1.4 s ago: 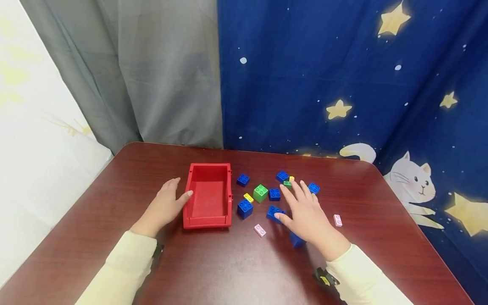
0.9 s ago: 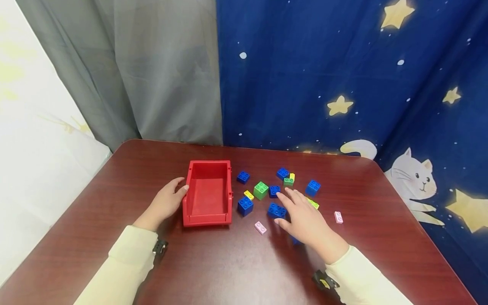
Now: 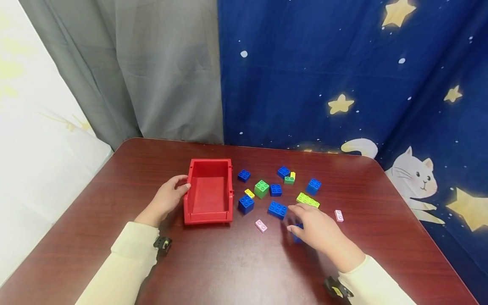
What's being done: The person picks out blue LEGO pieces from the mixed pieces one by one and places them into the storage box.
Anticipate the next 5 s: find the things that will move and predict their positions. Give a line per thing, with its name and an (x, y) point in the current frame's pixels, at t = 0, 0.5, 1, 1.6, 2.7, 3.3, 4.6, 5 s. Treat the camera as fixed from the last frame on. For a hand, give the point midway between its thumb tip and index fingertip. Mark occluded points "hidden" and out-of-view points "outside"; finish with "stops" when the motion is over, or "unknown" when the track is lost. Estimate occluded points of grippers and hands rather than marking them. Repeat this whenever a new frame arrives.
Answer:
tall blue square LEGO brick: (298, 234) (298, 234) (299, 231) (300, 231) (299, 230) (286, 215) (225, 202) (210, 200)
right hand: (285, 219) (290, 223) (294, 226) (293, 233) (294, 232) (280, 217) (216, 203) (201, 201)

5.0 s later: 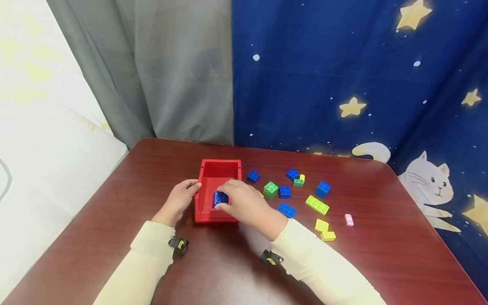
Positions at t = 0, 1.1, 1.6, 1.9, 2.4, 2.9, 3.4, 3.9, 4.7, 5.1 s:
tall blue square LEGO brick: (220, 200) (210, 200) (208, 201) stops
right hand: (212, 200) (200, 201) (199, 204) stops

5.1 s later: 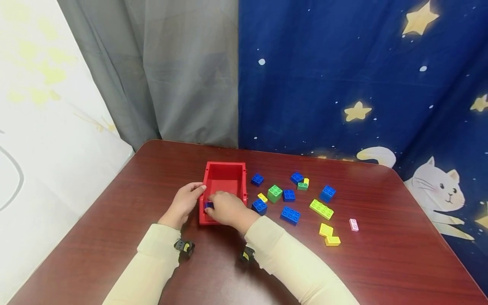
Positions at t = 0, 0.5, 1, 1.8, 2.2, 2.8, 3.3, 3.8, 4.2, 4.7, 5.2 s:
right hand: (201, 208) (199, 202) (207, 197) (225, 194) (234, 195) (243, 197) (248, 201) (250, 204) stops

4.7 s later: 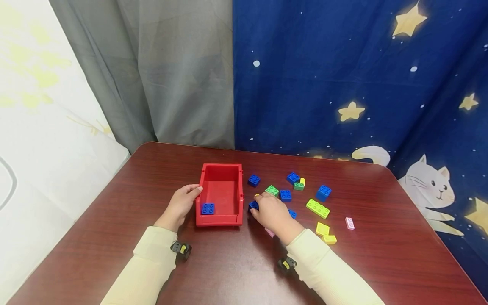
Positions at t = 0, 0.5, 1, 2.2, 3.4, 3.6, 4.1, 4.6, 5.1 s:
tall blue square LEGO brick: (255, 207) (255, 207) (256, 207) (260, 192) (237, 189) (234, 190) (228, 198) (225, 203) (223, 206)
right hand: (248, 207) (250, 206) (250, 206) (254, 190) (234, 189) (230, 191) (223, 198) (219, 203) (216, 205)

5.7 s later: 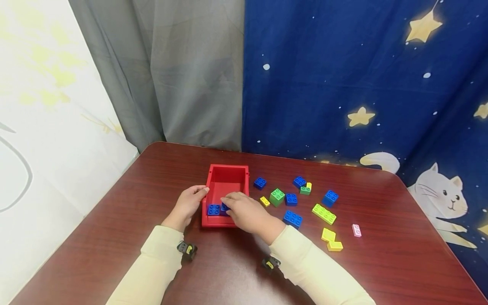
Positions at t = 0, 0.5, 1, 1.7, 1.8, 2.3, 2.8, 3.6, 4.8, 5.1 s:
right hand: (219, 208) (218, 209) (217, 211) (217, 212) (217, 212) (216, 213) (218, 216) (214, 211) (221, 211) (229, 212)

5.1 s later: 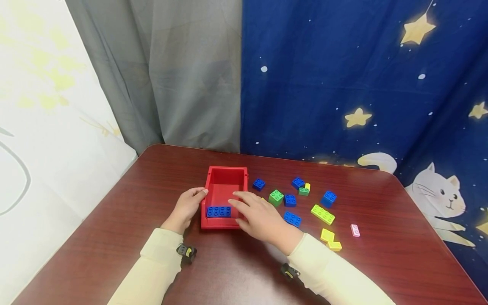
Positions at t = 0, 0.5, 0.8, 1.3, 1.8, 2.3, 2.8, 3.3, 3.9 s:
right hand: (228, 213) (242, 213) (249, 215) (261, 217) (273, 218) (280, 219) (282, 219) stops

